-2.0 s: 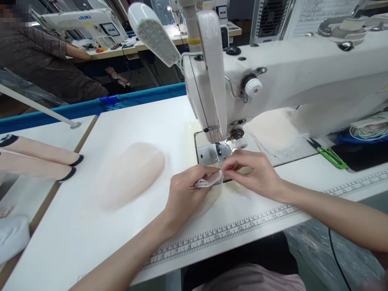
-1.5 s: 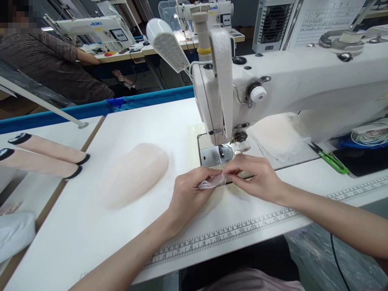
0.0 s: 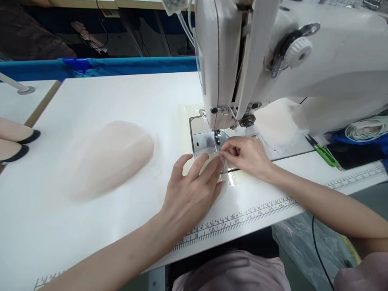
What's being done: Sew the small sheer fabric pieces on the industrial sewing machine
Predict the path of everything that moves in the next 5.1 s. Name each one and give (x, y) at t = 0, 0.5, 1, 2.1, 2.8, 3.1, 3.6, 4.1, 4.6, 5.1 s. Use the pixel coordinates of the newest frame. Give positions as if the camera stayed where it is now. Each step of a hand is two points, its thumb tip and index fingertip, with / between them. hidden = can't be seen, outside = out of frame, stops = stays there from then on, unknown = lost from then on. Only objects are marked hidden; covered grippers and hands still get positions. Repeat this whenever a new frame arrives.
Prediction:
sheer pale pink fabric piece: (221, 163) (221, 159) (220, 156) (219, 160) (217, 149) (220, 160) (221, 154) (220, 151) (220, 149) (219, 147)
left hand: (218, 176)/(225, 166) (217, 169)/(226, 157) (219, 165)/(227, 153) (216, 177)/(214, 169) (219, 149)/(218, 159) (218, 168)/(223, 161) (213, 170)/(228, 159) (211, 157)/(224, 148) (211, 164)/(224, 153) (212, 160)/(223, 151)
right hand: (224, 151)/(224, 156) (234, 154)/(225, 154) (233, 150)/(224, 148) (231, 156)/(226, 161) (226, 145)/(224, 147) (231, 156)/(229, 160) (233, 155)/(229, 162) (229, 146)/(226, 150) (234, 148)/(224, 150) (234, 146)/(223, 147)

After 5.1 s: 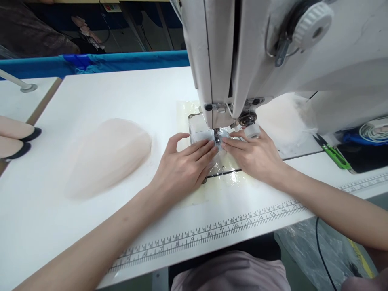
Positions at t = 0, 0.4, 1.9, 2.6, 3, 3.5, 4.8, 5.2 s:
right hand: (235, 145)/(223, 147) (236, 144)/(223, 143) (229, 149)/(227, 145) (226, 149)/(223, 141) (234, 152)/(221, 153) (235, 154)/(223, 158) (238, 151)/(223, 155) (241, 151)/(224, 156)

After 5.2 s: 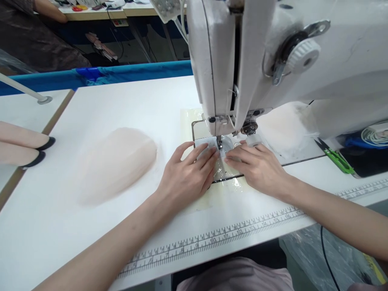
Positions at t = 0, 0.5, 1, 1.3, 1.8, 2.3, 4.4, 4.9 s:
sheer pale pink fabric piece: (221, 150) (220, 149) (218, 149) (219, 146) (226, 170) (207, 185) (117, 163) (118, 163)
left hand: (214, 166)/(221, 154) (213, 162)/(219, 149) (214, 158)/(217, 141) (213, 158)/(216, 141) (219, 176)/(217, 172) (202, 177)/(194, 177) (96, 164)/(90, 134) (115, 184)/(77, 137)
right hand: (244, 157)/(227, 162) (240, 155)/(227, 159) (235, 153)/(224, 151) (239, 152)/(225, 149) (237, 180)/(226, 168) (225, 211)/(216, 194) (126, 167)/(132, 132) (176, 180)/(156, 163)

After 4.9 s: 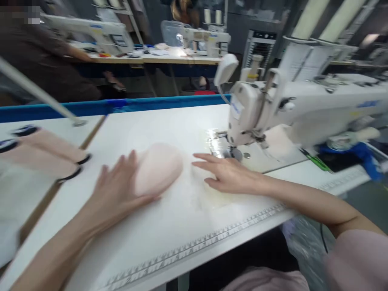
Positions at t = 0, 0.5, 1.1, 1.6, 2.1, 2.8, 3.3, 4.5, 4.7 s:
sheer pale pink fabric piece: hidden (276, 137) (284, 137) (307, 191) (266, 209) (245, 178) (242, 174) (243, 179) (249, 179)
right hand: (210, 178)/(194, 166) (297, 153)/(281, 147) (296, 142)/(291, 144) (297, 191)/(311, 194) (285, 202)/(287, 205) (251, 172)/(250, 172) (248, 169)/(245, 164) (253, 174)/(249, 175) (255, 179)/(256, 184)

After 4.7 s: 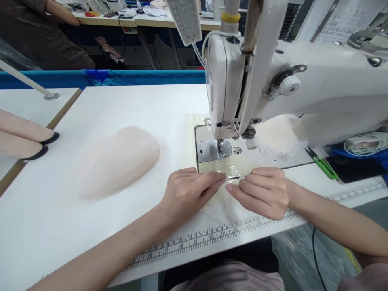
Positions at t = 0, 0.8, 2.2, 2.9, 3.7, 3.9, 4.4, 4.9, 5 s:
sheer pale pink fabric piece: (226, 186) (222, 191) (226, 166) (225, 165) (227, 169) (230, 172) (227, 158) (224, 167) (224, 166)
left hand: (222, 178)/(222, 178) (223, 184)/(220, 190) (225, 173)/(224, 158) (223, 170)/(224, 156) (215, 175)/(215, 181) (226, 173)/(225, 168) (224, 161)/(220, 172) (217, 182)/(227, 178) (216, 184)/(231, 175)
right hand: (232, 188)/(234, 193) (233, 185)/(231, 188) (229, 157)/(227, 152) (230, 155)/(226, 148) (244, 175)/(243, 179) (241, 178)/(231, 174) (239, 156)/(230, 155) (238, 177)/(240, 184) (238, 178)/(238, 186)

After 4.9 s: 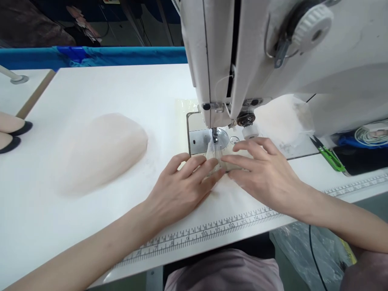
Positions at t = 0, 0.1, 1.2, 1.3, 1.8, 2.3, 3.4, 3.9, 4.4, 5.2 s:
sheer pale pink fabric piece: (218, 160) (218, 159) (217, 151) (217, 151) (218, 155) (219, 144) (218, 153) (217, 149) (216, 147) (215, 144)
left hand: (211, 177)/(222, 172) (209, 179)/(226, 168) (207, 154)/(218, 145) (207, 158)/(219, 151) (209, 170)/(221, 160) (216, 141)/(218, 151) (210, 162)/(222, 151) (208, 157)/(218, 151) (208, 154)/(217, 148) (207, 149)/(215, 142)
right hand: (235, 171)/(236, 179) (234, 172)/(234, 181) (230, 148)/(225, 152) (230, 149)/(225, 155) (231, 156)/(224, 161) (224, 144)/(223, 144) (231, 152)/(223, 158) (229, 152)/(222, 154) (229, 149)/(221, 151) (230, 147)/(219, 146)

